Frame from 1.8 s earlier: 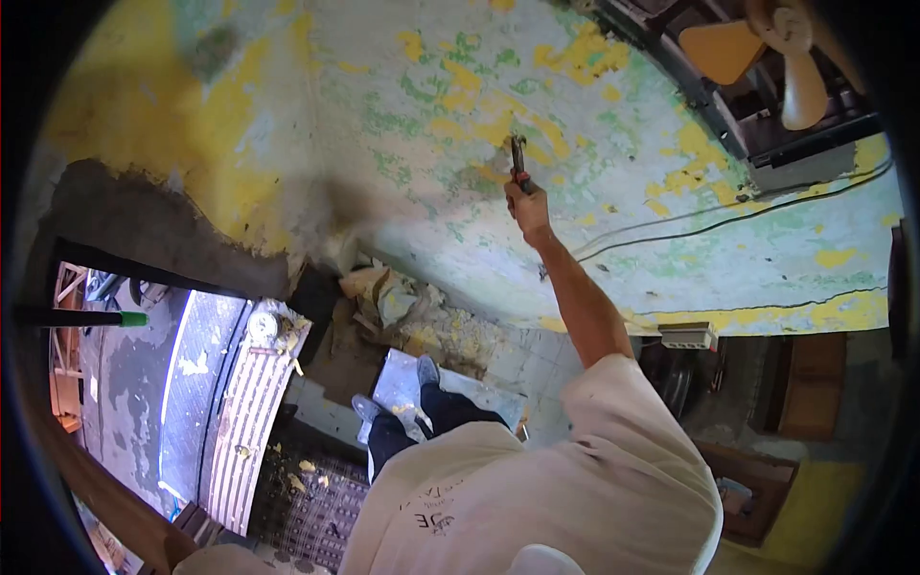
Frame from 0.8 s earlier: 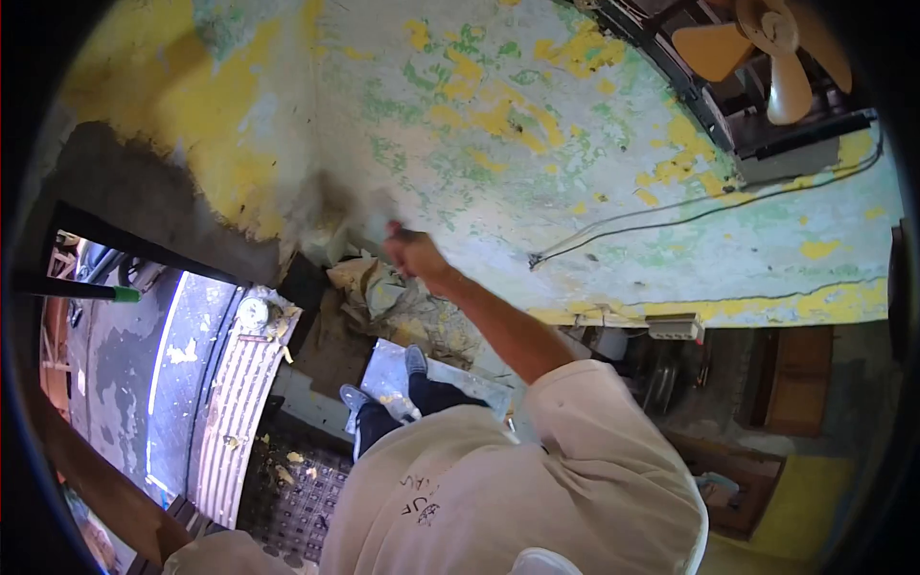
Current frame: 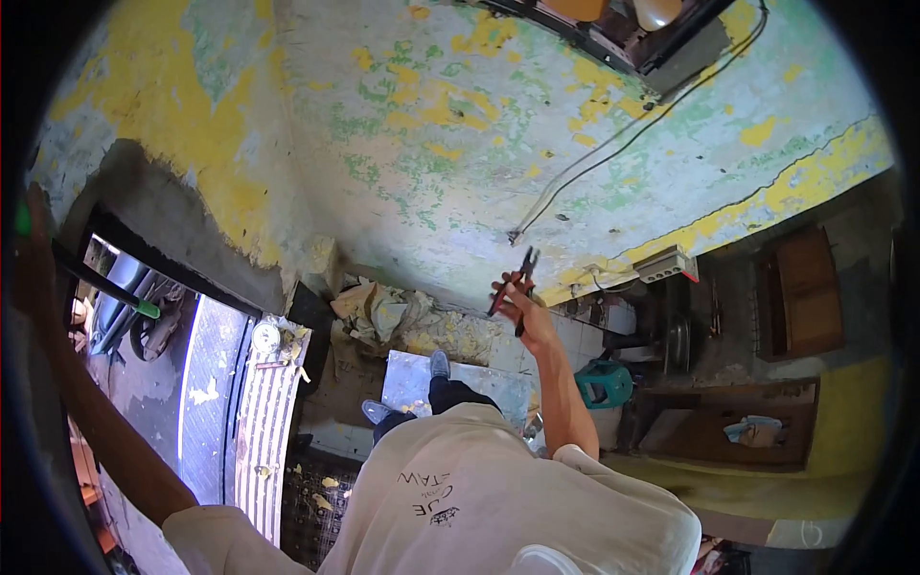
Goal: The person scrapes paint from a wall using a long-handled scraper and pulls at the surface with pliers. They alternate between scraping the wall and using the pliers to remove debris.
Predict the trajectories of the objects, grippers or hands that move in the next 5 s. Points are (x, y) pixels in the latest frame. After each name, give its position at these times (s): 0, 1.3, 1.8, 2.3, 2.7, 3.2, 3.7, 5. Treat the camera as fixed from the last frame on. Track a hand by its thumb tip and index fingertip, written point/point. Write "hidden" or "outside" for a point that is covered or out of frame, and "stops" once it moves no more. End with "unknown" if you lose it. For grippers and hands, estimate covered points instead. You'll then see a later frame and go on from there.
red and black pliers: (519, 282) (513, 213) (519, 212) (548, 173) (549, 165) (541, 166) (536, 169) (513, 161)
green and black long-handled scraper: (69, 262) (507, 225) (539, 255) (583, 226) (591, 215) (584, 218) (576, 220) (558, 209)
right hand: (509, 285)/(505, 286) (524, 256)/(531, 213) (579, 348)/(579, 338) (635, 326)/(632, 311) (654, 325)/(653, 302) (642, 315)/(640, 294) (635, 316)/(631, 299) (621, 291)/(618, 275)

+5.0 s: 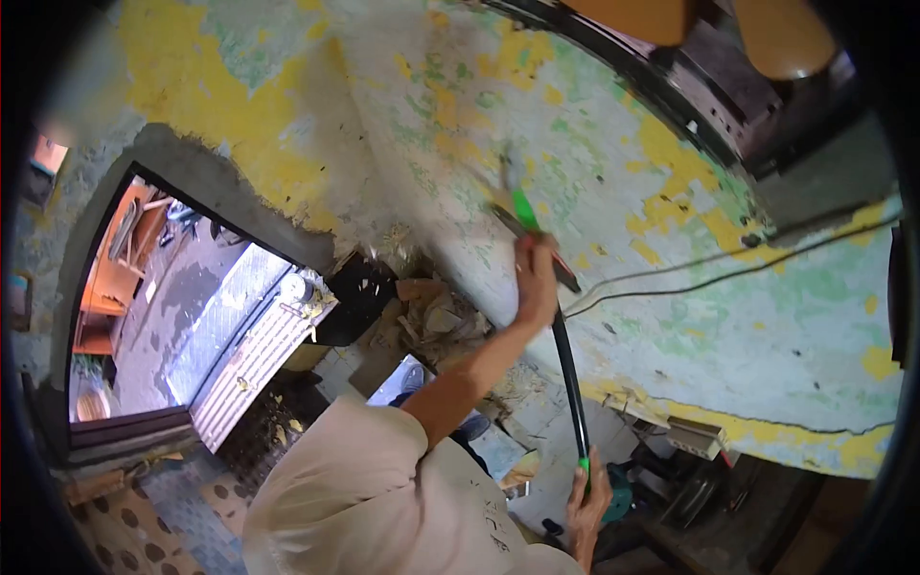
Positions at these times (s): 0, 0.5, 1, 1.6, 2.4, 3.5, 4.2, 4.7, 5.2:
red and black pliers: (532, 243) (490, 207) (476, 182) (386, 97) (417, 102) (528, 160) (524, 168) (489, 133) (463, 136)
green and black long-handled scraper: (559, 331) (524, 295) (515, 281) (431, 193) (472, 201) (570, 280) (552, 291) (527, 259) (513, 257)
left hand: (537, 233)/(541, 235) (492, 197)/(506, 203) (493, 172)/(502, 183) (392, 83)/(411, 98) (424, 90)/(441, 100) (531, 144)/(549, 159) (549, 165)/(555, 175) (503, 130)/(522, 140) (475, 123)/(497, 132)
right hand: (582, 463)/(594, 443) (562, 443)/(572, 420) (555, 431)/(566, 412) (485, 335)/(496, 306) (537, 365)/(549, 336) (587, 468)/(600, 447) (557, 455)/(569, 435) (551, 437)/(564, 415) (551, 429)/(565, 407)

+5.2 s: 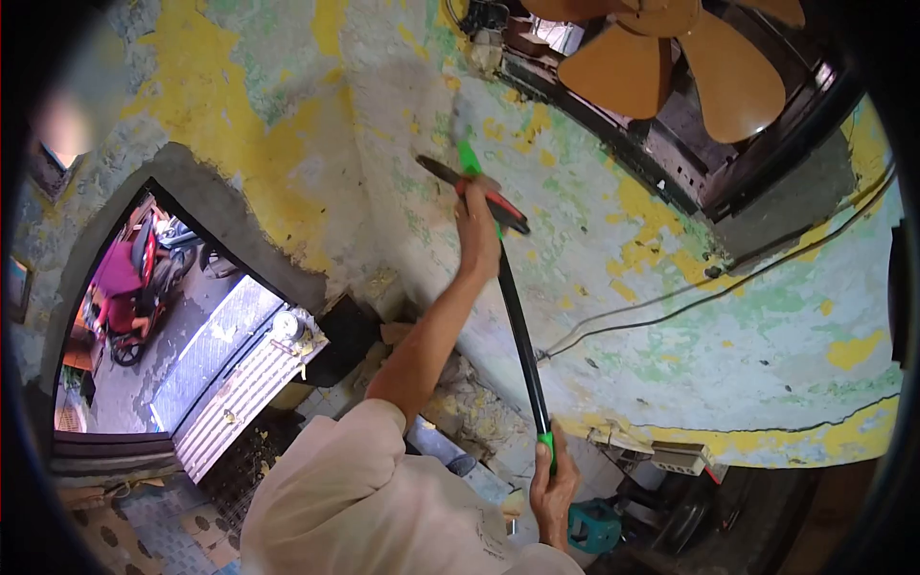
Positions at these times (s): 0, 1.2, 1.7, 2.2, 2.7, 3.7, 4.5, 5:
red and black pliers: (471, 193) (468, 169) (643, 336) (514, 352) (413, 354) (531, 396) (601, 361) (593, 342)
green and black long-handled scraper: (512, 298) (505, 292) (684, 444) (751, 416) (834, 359) (685, 547) (603, 406) (594, 359)
left hand: (482, 182)/(499, 190) (477, 159)/(492, 168) (646, 320)/(651, 327) (518, 333)/(542, 345) (416, 344)/(435, 350) (557, 383)/(581, 386) (629, 362)/(631, 358) (613, 350)/(606, 348)
right hand: (547, 447)/(557, 428) (531, 439)/(544, 417) outside unknown

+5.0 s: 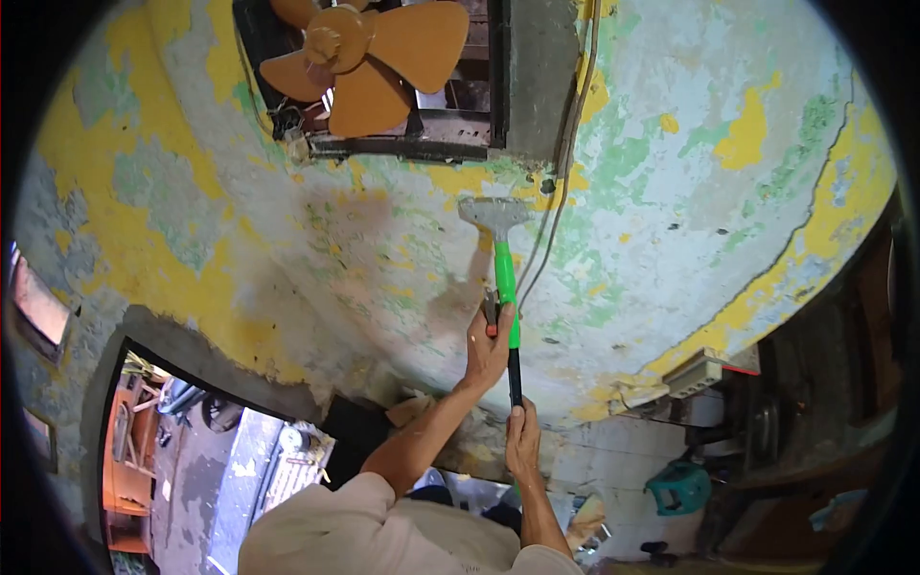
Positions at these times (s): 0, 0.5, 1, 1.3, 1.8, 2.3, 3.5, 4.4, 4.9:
red and black pliers: (492, 312) (472, 305) (459, 287) (451, 283) (421, 289) (391, 263) (464, 293) (500, 317) (506, 317)
green and black long-handled scraper: (512, 328) (492, 311) (485, 286) (476, 281) (447, 287) (418, 266) (487, 297) (515, 322) (521, 315)
left hand: (510, 308)/(511, 312) (489, 296)/(489, 293) (480, 283)/(478, 276) (469, 283)/(468, 282) (440, 278)/(441, 280) (406, 261)/(410, 266) (484, 283)/(481, 289) (522, 315)/(515, 318) (526, 311)/(520, 308)
right hand: (517, 408)/(514, 401) (486, 385)/(485, 382) (475, 374)/(472, 373) (469, 368)/(468, 365) (450, 369)/(449, 369) (420, 349)/(419, 350) (485, 373)/(483, 370) (503, 389)/(493, 390) (498, 385)/(489, 390)

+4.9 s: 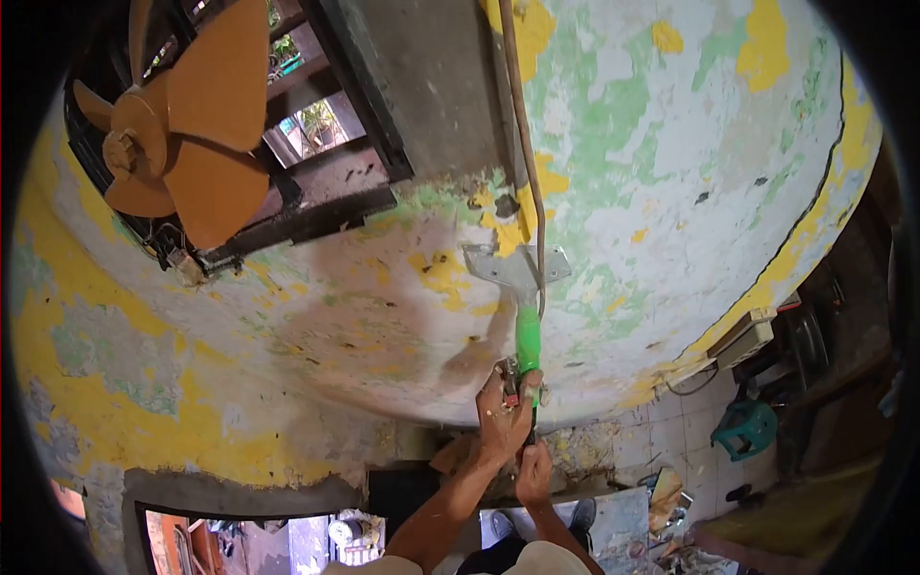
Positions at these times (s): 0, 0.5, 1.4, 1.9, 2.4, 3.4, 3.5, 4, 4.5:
red and black pliers: (510, 385) (525, 364) (555, 322) (544, 343) (556, 330) (572, 262) (564, 274) (556, 288) (564, 276)
green and black long-handled scraper: (529, 362) (546, 335) (573, 296) (565, 309) (573, 295) (587, 236) (582, 246) stops
left hand: (534, 369)/(525, 365) (557, 355)/(542, 360) (580, 328)/(563, 328) (578, 331)/(565, 339) (588, 328)/(566, 335) (606, 264)/(578, 282) (601, 275)/(569, 290) (598, 283)/(568, 285) (600, 272)/(570, 290)
right hand: (529, 442)/(521, 448) (541, 438)/(533, 449) (546, 422)/(531, 435) (556, 426)/(546, 436) (561, 423)/(548, 437) (562, 404)/(548, 416) (561, 405)/(548, 417) (554, 409)/(543, 424) (563, 420)/(540, 440)

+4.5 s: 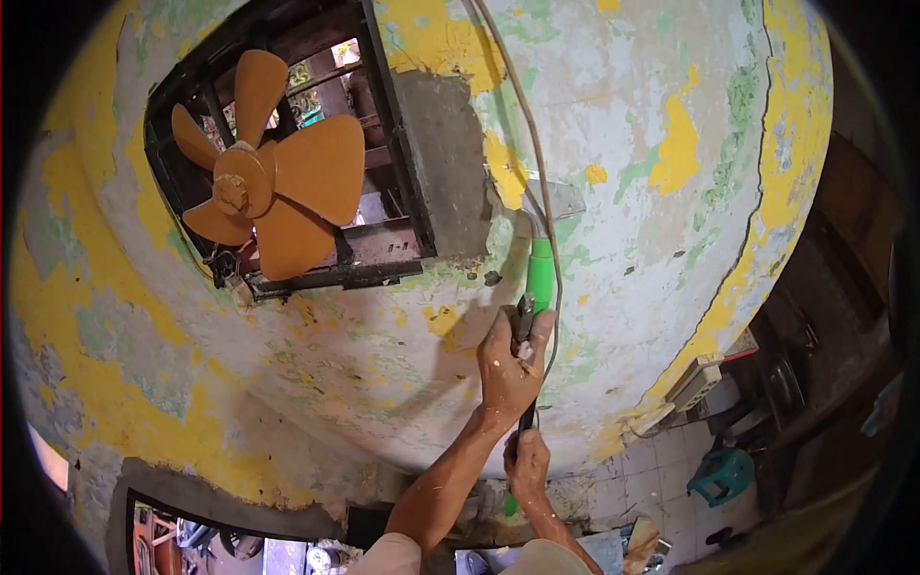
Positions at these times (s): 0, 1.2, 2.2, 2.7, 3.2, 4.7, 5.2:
red and black pliers: (525, 322) (536, 350) (515, 281) (508, 285) (468, 458) (428, 521) (431, 524)
green and black long-handled scraper: (538, 308) (560, 333) (546, 274) (539, 274) (523, 305) (523, 277) (518, 257)
left hand: (547, 319)/(529, 331) (559, 341)/(546, 359) (550, 271)/(527, 292) (541, 283)/(519, 304) (484, 459)/(478, 459) (442, 521)/(434, 530) (445, 532)/(436, 531)
right hand: (529, 432)/(511, 451) (551, 440)/(537, 456) (541, 392)/(530, 413) (542, 393)/(528, 417) (541, 410)/(501, 460) (521, 391)/(507, 425) (524, 377)/(513, 410)

